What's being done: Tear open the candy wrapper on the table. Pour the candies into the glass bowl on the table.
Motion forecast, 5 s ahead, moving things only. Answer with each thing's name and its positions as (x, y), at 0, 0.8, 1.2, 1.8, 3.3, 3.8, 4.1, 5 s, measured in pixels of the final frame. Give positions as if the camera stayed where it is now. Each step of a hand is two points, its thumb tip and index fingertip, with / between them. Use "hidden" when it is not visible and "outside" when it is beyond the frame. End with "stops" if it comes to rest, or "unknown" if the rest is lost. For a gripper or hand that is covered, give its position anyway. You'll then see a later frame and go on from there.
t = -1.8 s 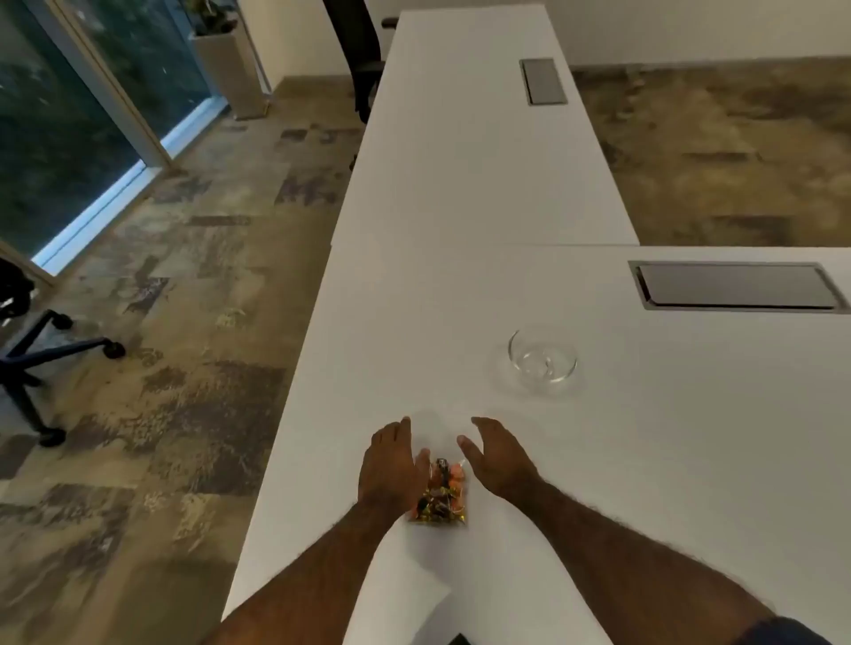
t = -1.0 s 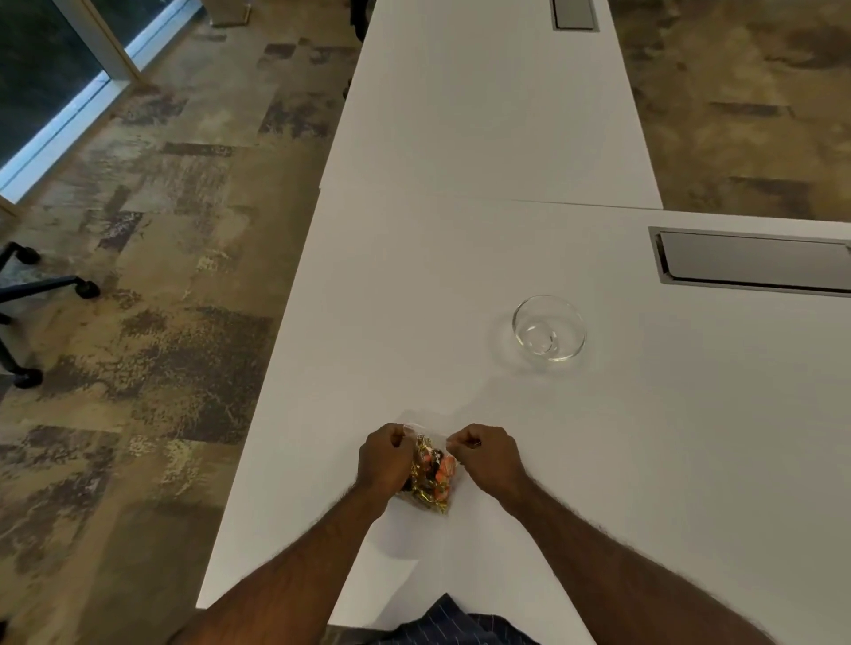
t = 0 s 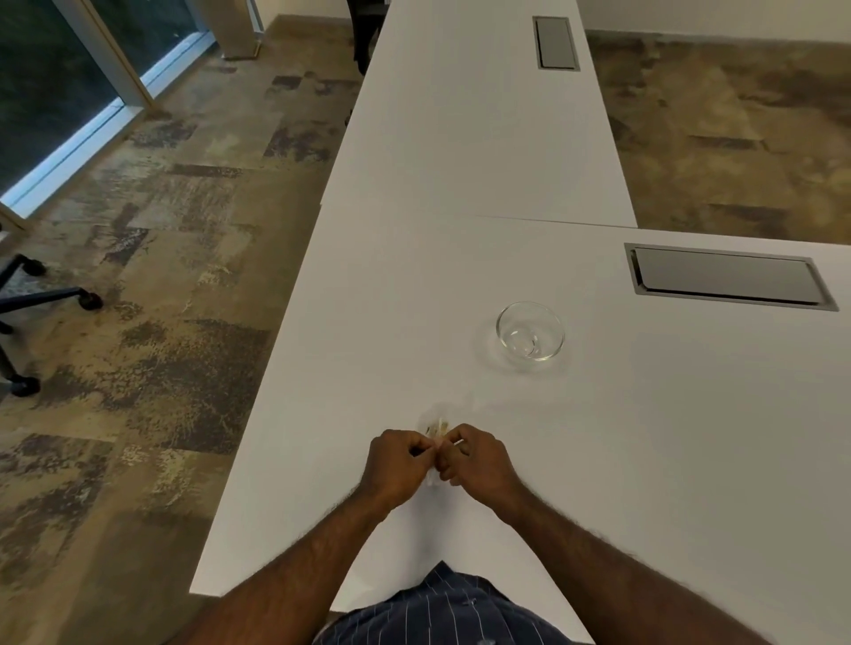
clear plastic candy bag: (436, 440) (451, 468) (448, 466) (453, 477) (448, 478) (454, 459) (479, 447) (583, 338)
orange and gold wrapped candies: hidden hidden hidden hidden (448, 468) (451, 451) (474, 442) (580, 340)
left hand: (439, 446)/(438, 449) (445, 453)/(446, 463) (440, 468)/(444, 473) (440, 462)/(445, 469) (427, 462)/(412, 459) (429, 441)/(427, 443) (467, 421)/(461, 418) (516, 344)/(507, 323)
right hand: (440, 438)/(443, 449) (452, 443)/(463, 461) (452, 457)/(450, 471) (456, 458)/(468, 472) (472, 464)/(486, 469) (481, 450)/(487, 457) (522, 422)/(515, 429) (586, 355)/(566, 344)

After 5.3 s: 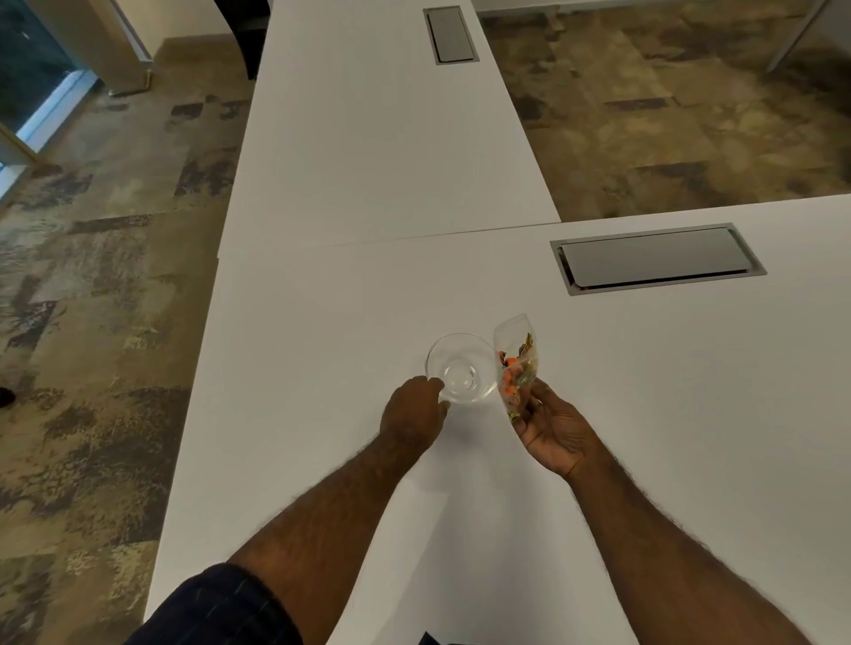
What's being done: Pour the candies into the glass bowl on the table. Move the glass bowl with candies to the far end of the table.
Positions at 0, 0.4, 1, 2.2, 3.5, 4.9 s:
clear plastic candy bag: (516, 364) (486, 371) (476, 368) (395, 483) (406, 551) (435, 509)
orange and gold wrapped candies: (516, 368) (494, 378) (461, 379) (461, 379) (461, 379) (471, 376)
left hand: (448, 401)/(438, 383) (444, 398)/(437, 382) (443, 397)/(437, 381) (391, 505)/(353, 448) (396, 600)/(385, 527) (429, 350)/(454, 346)
right hand: (527, 382)/(511, 371) (513, 377)/(511, 370) (485, 341)/(491, 341) (412, 528)/(433, 491) (430, 588)/(424, 525) (492, 350)/(484, 346)

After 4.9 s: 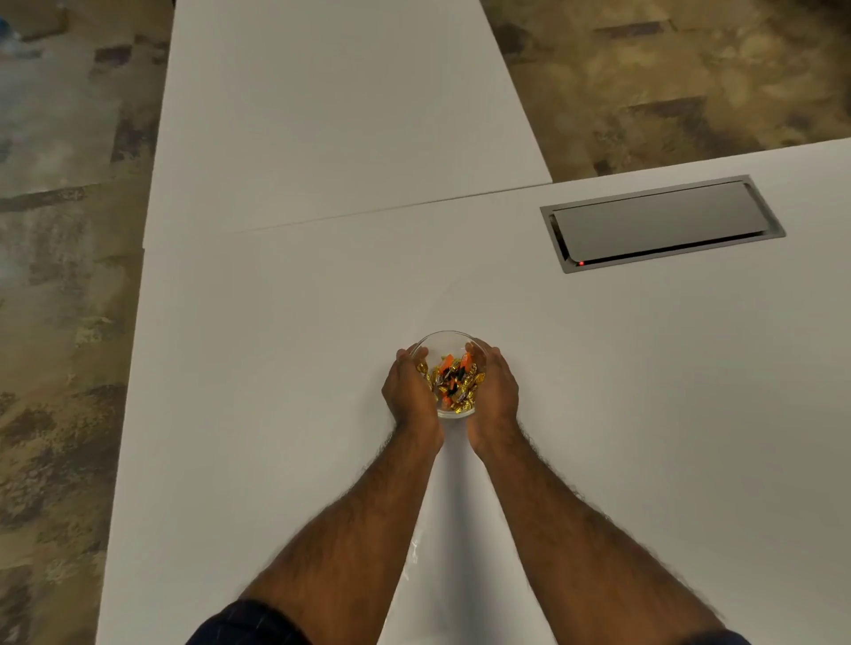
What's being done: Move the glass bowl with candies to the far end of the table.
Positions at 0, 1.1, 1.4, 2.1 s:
small glass bowl: (449, 375) (744, 282) (743, 295) (747, 294)
orange and gold wrapped candies: (453, 383) (747, 296) stops
left hand: (401, 356)/(431, 349) (715, 263)/(713, 261) (713, 274)/(717, 273) (723, 260)/(711, 254)
right hand: (476, 351)/(467, 346) (788, 264)/(778, 261) (775, 282)/(775, 274) (795, 271)/(797, 277)

